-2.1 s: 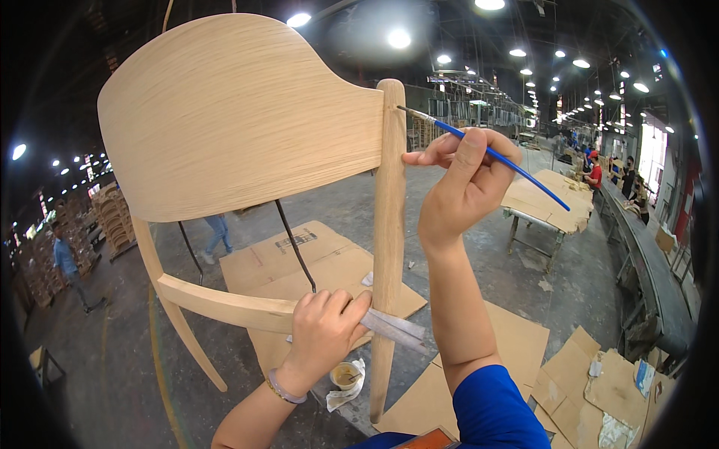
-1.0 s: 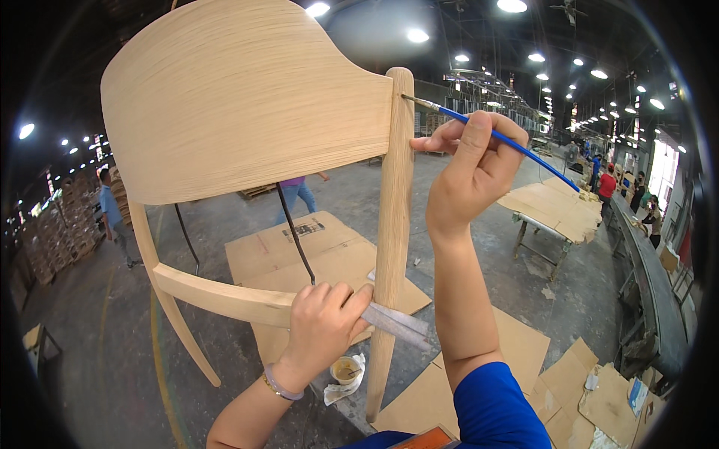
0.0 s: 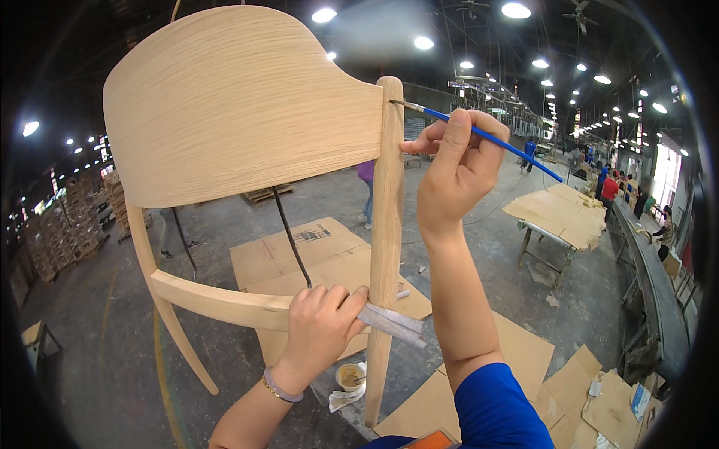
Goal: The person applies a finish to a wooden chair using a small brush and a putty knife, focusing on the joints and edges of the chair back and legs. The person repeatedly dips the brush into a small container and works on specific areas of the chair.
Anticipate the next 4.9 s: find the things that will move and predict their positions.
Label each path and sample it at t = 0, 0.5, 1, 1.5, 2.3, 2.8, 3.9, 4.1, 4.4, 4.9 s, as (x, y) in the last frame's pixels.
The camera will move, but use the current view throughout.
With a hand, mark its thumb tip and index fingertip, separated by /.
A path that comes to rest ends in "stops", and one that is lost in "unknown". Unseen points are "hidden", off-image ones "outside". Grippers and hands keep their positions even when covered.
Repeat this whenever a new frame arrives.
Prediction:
wooden chair back frame: (248, 161) (240, 163) (238, 165) (233, 167) (225, 171) (223, 175) (217, 180) (210, 182) (216, 185) (216, 185)
small blue paintbrush: (479, 131) (463, 136) (448, 137) (437, 133) (419, 130) (408, 134) (434, 254) (400, 319) (419, 382) (412, 389)
folded gray sandpaper: (392, 323) (384, 319) (375, 312) (370, 309) (363, 304) (355, 301) (331, 278) (320, 263) (241, 236) (173, 317)
left hand: (363, 317)/(362, 295) (358, 315)/(356, 290) (352, 307)/(348, 284) unknown
right hand: (451, 114)/(453, 112) (440, 119)/(442, 117) (427, 122)/(427, 120) (417, 117)/(416, 117) (395, 118)/(394, 117) (383, 119)/(383, 119) (423, 241)/(413, 236) (394, 313)/(387, 309) (422, 378)/(417, 377) (416, 386)/(415, 386)

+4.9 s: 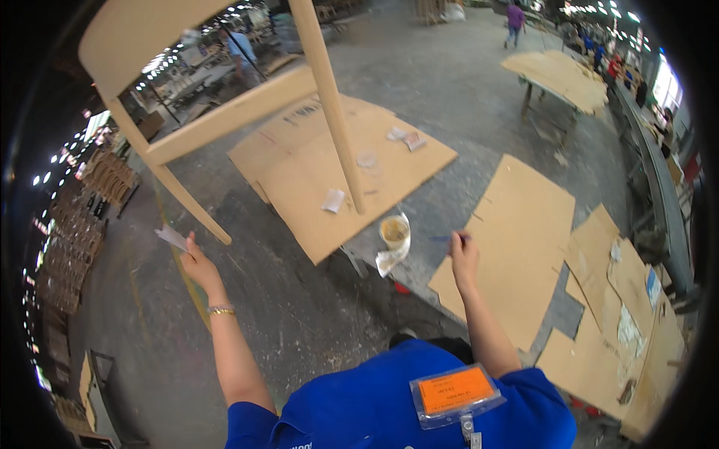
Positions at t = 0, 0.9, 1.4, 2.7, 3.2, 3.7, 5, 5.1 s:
wooden chair back frame: (185, 17) (185, 17) (239, 115) (226, 117) (224, 115) (218, 118) (110, 90) (92, 110)
small blue paintbrush: (449, 238) (420, 206) (436, 240) (433, 233) hidden hidden (386, 224) (370, 200)
folded gray sandpaper: (173, 238) (143, 251) (135, 247) hidden hidden hidden hidden (121, 278)
left hand: (190, 239)/(198, 238) (150, 249)/(154, 246) (143, 242)/(147, 241) (126, 255)/(136, 248) (125, 257)/(133, 251) (124, 261)/(128, 255) (136, 280)/(142, 272) (137, 282)/(142, 272)
right hand: (453, 233)/(452, 235) (416, 199)/(417, 199) (407, 234)/(412, 233) (406, 237)/(407, 236) (417, 196)/(419, 200) (402, 227)/(405, 233) (400, 200)/(395, 212) (381, 177)/(378, 187)

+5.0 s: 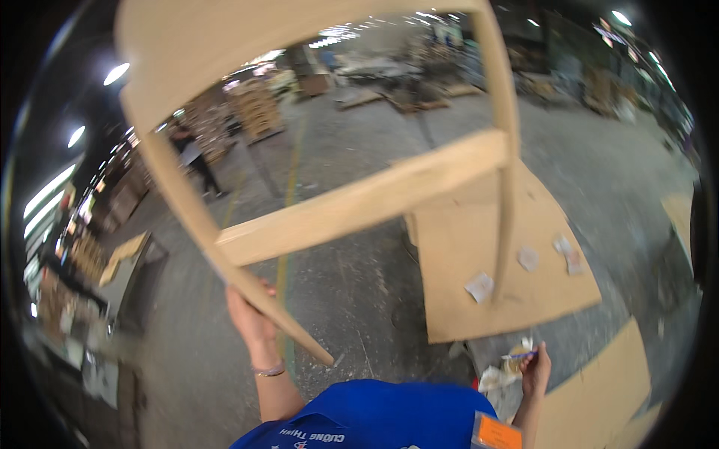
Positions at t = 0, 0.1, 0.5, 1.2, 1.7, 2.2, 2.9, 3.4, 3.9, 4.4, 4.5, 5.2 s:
wooden chair back frame: (303, 28) (292, 39) (290, 44) (275, 58) (274, 54) (271, 58) (259, 59) (255, 60) (250, 64) (247, 66) (246, 67) (240, 70)
small blue paintbrush: (519, 356) (526, 334) (472, 216) (124, 76) (140, 70) (144, 75) (139, 80) (137, 80) (135, 85) (137, 88) stops
folded gray sandpaper: hidden (216, 268) (237, 266) (241, 264) (246, 267) (248, 267) (242, 270) stops
left hand: (235, 283)/(247, 277) (234, 285)/(246, 275) (246, 283)/(263, 272) (246, 279)/(263, 267) (250, 282)/(267, 268) (250, 282)/(267, 266) (244, 282)/(262, 271) (243, 282)/(260, 270) (242, 283)/(258, 271) (242, 283)/(256, 270) (242, 284)/(256, 271) (241, 284)/(251, 265)
right hand: (545, 342)/(534, 350) (551, 318)/(540, 326) (525, 203)/(511, 201) (125, 57)/(126, 50) (141, 54)/(146, 48) (146, 60)/(149, 57) (140, 67)/(145, 60) (138, 68)/(142, 62) (138, 70)/(141, 64) (138, 73)/(142, 67) stops

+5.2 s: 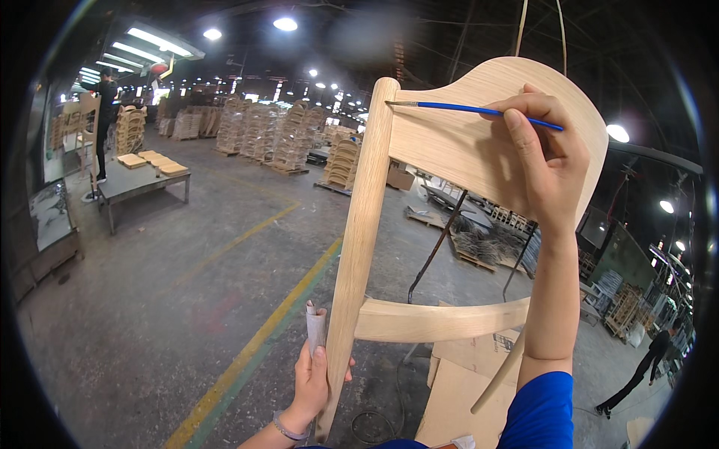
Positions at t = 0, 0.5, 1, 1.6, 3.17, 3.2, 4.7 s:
wooden chair back frame: (477, 169) (473, 169) (469, 167) (467, 165) (454, 165) (454, 165) (429, 150)
small blue paintbrush: (476, 109) (476, 113) (473, 111) (475, 109) (467, 113) (467, 113) (520, 110)
folded gray sandpaper: (316, 329) (316, 329) (315, 329) (314, 331) (311, 336) (311, 336) (292, 307)
left hand: (316, 345)/(331, 331) (315, 345)/(330, 330) (315, 345)/(333, 338) (315, 347)/(328, 332) (314, 350)/(329, 344) (314, 351)/(329, 344) (299, 322)/(313, 315)
right hand: (507, 113)/(504, 106) (506, 117)/(502, 111) (501, 116)/(497, 111) (501, 112)/(500, 108) (491, 115)/(488, 106) (492, 116)/(487, 107) (563, 135)/(548, 118)

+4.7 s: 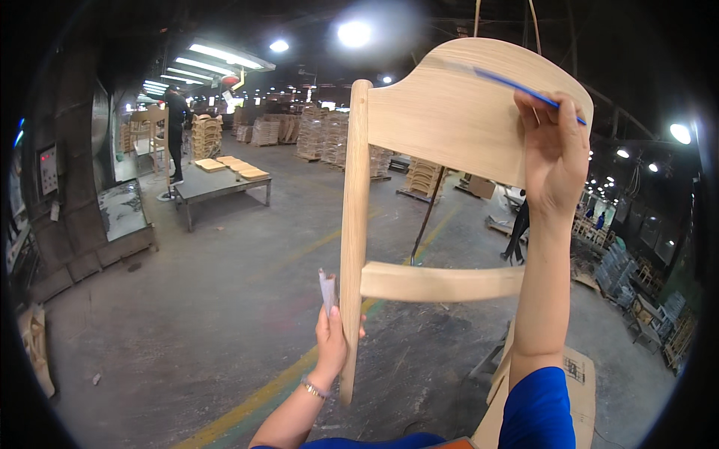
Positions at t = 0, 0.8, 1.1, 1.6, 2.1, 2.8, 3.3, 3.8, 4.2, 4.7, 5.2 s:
wooden chair back frame: (461, 146) (422, 129) (397, 122) (388, 117) (401, 121) (417, 127) (417, 127) (418, 129) (413, 135) stops
small blue paintbrush: (517, 86) (479, 416) (481, 436) (494, 402) (486, 403) (466, 291) (551, 210) (562, 156) (550, 145) (537, 142) (533, 142)
folded gray sandpaper: (328, 292) (265, 249) (239, 238) (237, 238) (241, 202) (426, 271) (535, 203) (549, 148) (544, 143) (528, 138) hidden
left hand: (332, 306)/(348, 302) (274, 265)/(285, 260) (247, 252)/(256, 248) (245, 252)/(253, 249) (243, 217)/(254, 211) (417, 285)/(420, 291) (491, 254)/(480, 219) (487, 266)/(471, 249) (483, 274)/(466, 254) stops
right hand: (571, 106)/(550, 90) (467, 412)/(468, 415) (464, 429)/(468, 430) (488, 402)/(489, 404) (479, 402)/(481, 405) (454, 291)/(462, 280) (537, 202)/(531, 189) (548, 155)/(550, 137) (532, 139)/(535, 128) (529, 141)/(526, 133) (525, 142)/(525, 136)

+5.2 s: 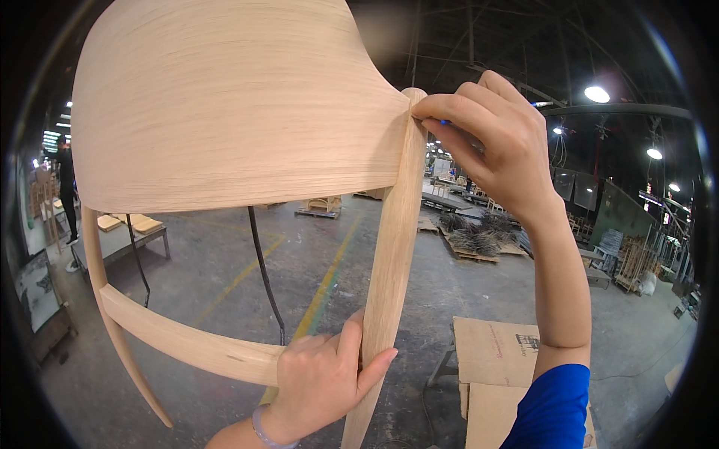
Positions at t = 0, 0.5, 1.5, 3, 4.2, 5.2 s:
wooden chair back frame: (242, 166) (242, 164) (233, 159) (204, 145) (224, 160) hidden
small blue paintbrush: (446, 122) (444, 125) (439, 121) (434, 287) outside hidden
folded gray sandpaper: hidden hidden hidden (389, 294) outside hidden
left hand: (392, 352)/(359, 319) (388, 356)/(356, 324) (384, 352)/(346, 333) (333, 293)/(311, 270) (259, 307)/(251, 281) unknown
right hand: (431, 125)/(430, 114) (430, 126)/(426, 116) (423, 126)/(415, 117) (387, 304)/(387, 285) outside unknown

